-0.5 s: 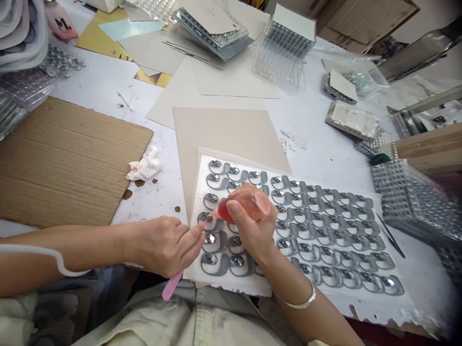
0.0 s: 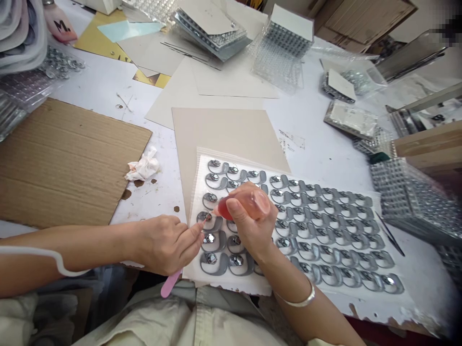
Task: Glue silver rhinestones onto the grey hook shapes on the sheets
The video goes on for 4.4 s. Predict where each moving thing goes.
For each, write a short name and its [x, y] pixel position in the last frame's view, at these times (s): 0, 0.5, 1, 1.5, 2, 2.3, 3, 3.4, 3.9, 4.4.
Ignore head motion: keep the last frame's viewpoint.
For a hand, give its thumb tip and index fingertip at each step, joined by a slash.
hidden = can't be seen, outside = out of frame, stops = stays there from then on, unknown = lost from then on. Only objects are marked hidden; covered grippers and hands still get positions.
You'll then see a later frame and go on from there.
red glue squeeze bottle: [243, 204] [244, 205] [252, 209] [249, 208] [248, 209] [249, 211] [250, 220] [248, 218] [248, 221] [247, 222]
pink pick tool: [174, 276] [173, 275] [173, 274] [173, 274] [173, 274] [172, 273] [169, 257] [168, 255] [169, 241] [170, 234]
left hand: [192, 247]/[199, 236] [192, 253]/[200, 236] [191, 246]/[201, 236] [191, 246]/[200, 236] [191, 246]/[200, 236] [194, 256]/[200, 236] [192, 232]/[197, 231] [190, 229]/[196, 232] [185, 226]/[196, 228] [189, 224]/[198, 227]
right hand: [228, 197]/[231, 207] [228, 199]/[231, 210] [235, 202]/[237, 213] [234, 201]/[234, 213] [232, 203]/[236, 212] [232, 205]/[236, 214] [231, 214]/[237, 218] [229, 212]/[235, 218] [228, 216]/[233, 221] [229, 216]/[230, 222]

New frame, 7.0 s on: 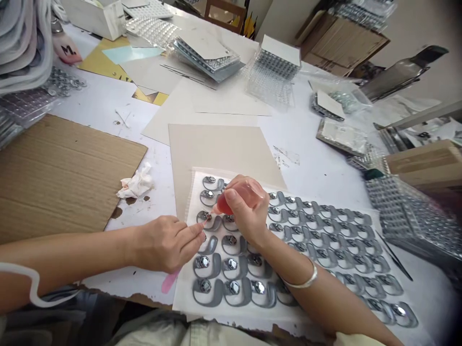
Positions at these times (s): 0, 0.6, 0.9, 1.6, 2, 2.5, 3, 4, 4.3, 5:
red glue squeeze bottle: [239, 197] [238, 197] [238, 199] [239, 201] [246, 201] [243, 201] [243, 201] [243, 210] [243, 214] [241, 214]
pink pick tool: [173, 275] [173, 274] [173, 274] [173, 274] [173, 274] [172, 273] [172, 273] [169, 263] [172, 249] [173, 231]
left hand: [195, 242]/[202, 235] [195, 244]/[202, 236] [195, 241]/[202, 235] [196, 241]/[203, 235] [195, 240]/[203, 235] [195, 242]/[202, 235] [193, 240]/[202, 235] [193, 236]/[201, 234] [190, 229]/[199, 230] [194, 227]/[200, 228]
right hand: [225, 188]/[229, 199] [224, 189]/[228, 200] [223, 191]/[228, 202] [223, 194]/[228, 205] [232, 195]/[233, 203] [229, 195]/[232, 204] [228, 195]/[232, 205] [223, 206]/[230, 212] [221, 211]/[228, 214] [221, 212]/[228, 216]

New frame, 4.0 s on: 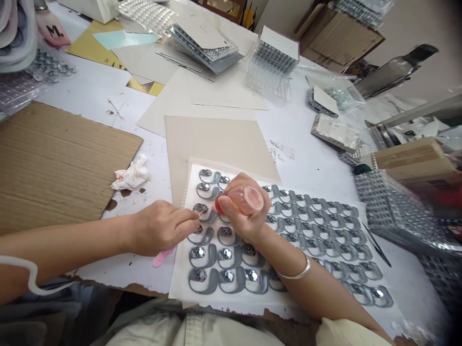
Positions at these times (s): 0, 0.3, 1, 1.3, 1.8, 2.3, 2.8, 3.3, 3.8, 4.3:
red glue squeeze bottle: [239, 200] [239, 204] [238, 204] [237, 205] [237, 205] [239, 204] [236, 205] [237, 206] [275, 160] [274, 162]
pink pick tool: [165, 253] [168, 239] [170, 222] [170, 219] [171, 215] [172, 206] [172, 205] [171, 202] [168, 207] [170, 215]
left hand: [189, 226]/[197, 225] [187, 219]/[196, 220] [190, 217]/[197, 218] [191, 218]/[196, 218] [192, 216]/[196, 217] [194, 212]/[195, 212] [194, 211]/[195, 212] [194, 210]/[195, 211] [193, 213]/[195, 212] [197, 214]/[203, 211]
right hand: [219, 196]/[227, 202] [217, 201]/[225, 204] [218, 202]/[224, 206] [219, 202]/[224, 208] [219, 203]/[223, 208] [222, 202]/[225, 205] [219, 203]/[222, 207] [218, 204]/[223, 207] [298, 134]/[280, 154] [291, 141]/[276, 161]

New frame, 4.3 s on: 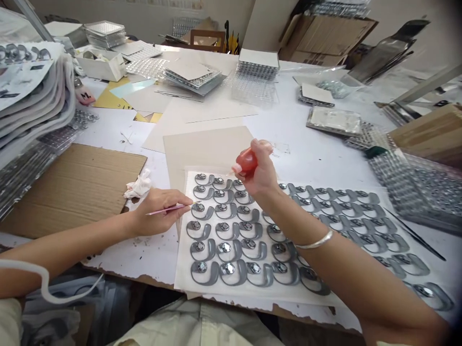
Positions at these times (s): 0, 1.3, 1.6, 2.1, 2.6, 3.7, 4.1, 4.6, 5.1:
red glue squeeze bottle: [250, 159] [228, 194] [229, 192] [246, 174] [239, 156] [219, 168] stops
pink pick tool: [167, 210] [167, 215] [167, 215] [164, 211] [177, 210] [176, 226] stops
left hand: [189, 208]/[193, 205] [187, 212]/[192, 211] [186, 212]/[192, 210] [185, 211]/[190, 208] [191, 197]/[197, 194] [189, 202]/[196, 199] stops
right hand: [255, 139]/[254, 158] [220, 193]/[220, 196] [221, 191]/[221, 196] [251, 155]/[251, 171] [235, 143]/[240, 155] [210, 165]/[215, 174] stops

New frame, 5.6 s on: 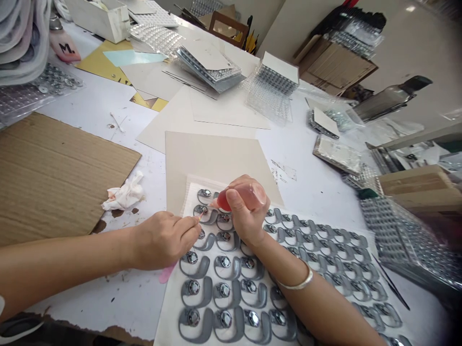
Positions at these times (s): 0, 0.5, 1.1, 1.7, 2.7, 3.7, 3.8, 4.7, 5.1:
red glue squeeze bottle: [240, 197] [241, 200] [242, 205] [247, 209] [242, 211] [238, 210] [238, 209] [258, 177] [259, 165]
pink pick tool: [167, 272] [167, 265] [167, 263] [168, 242] [171, 214] [171, 208] [171, 208] [166, 217] [181, 222]
left hand: [194, 236]/[198, 230] [192, 232]/[197, 229] [188, 230]/[198, 229] [190, 222]/[194, 224] [192, 215]/[195, 217] [193, 213]/[192, 216] [193, 212]/[192, 216] [192, 216]/[198, 216] [199, 206]/[209, 207]
right hand: [229, 189]/[230, 200] [229, 192]/[230, 202] [226, 198]/[229, 210] [231, 204]/[231, 209] [226, 205]/[226, 210] [226, 206]/[223, 210] [226, 206]/[223, 210] [277, 153]/[268, 171] [262, 145]/[258, 163]

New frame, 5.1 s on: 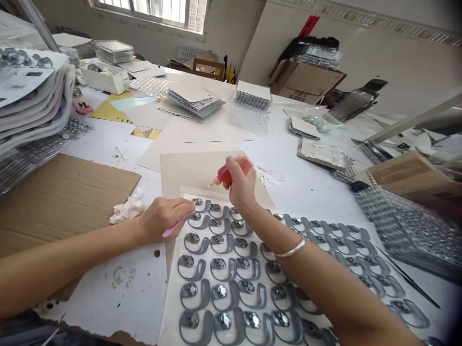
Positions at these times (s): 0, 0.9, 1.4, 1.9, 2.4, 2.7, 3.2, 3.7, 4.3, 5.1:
red glue squeeze bottle: [232, 171] [217, 183] [218, 184] [218, 183] [220, 183] [220, 182] [219, 182] [221, 183] [221, 187] [218, 194]
pink pick tool: [175, 226] [176, 247] [176, 247] [175, 246] [175, 246] [175, 246] [175, 245] [174, 245] [172, 244] [172, 241]
right hand: [229, 155]/[233, 169] [207, 177]/[211, 186] [207, 180]/[212, 186] [208, 178]/[212, 187] [211, 177]/[214, 187] [211, 177]/[215, 186] [210, 178]/[214, 186] [211, 177]/[214, 190] [209, 183]/[213, 191] [205, 191]/[208, 195]

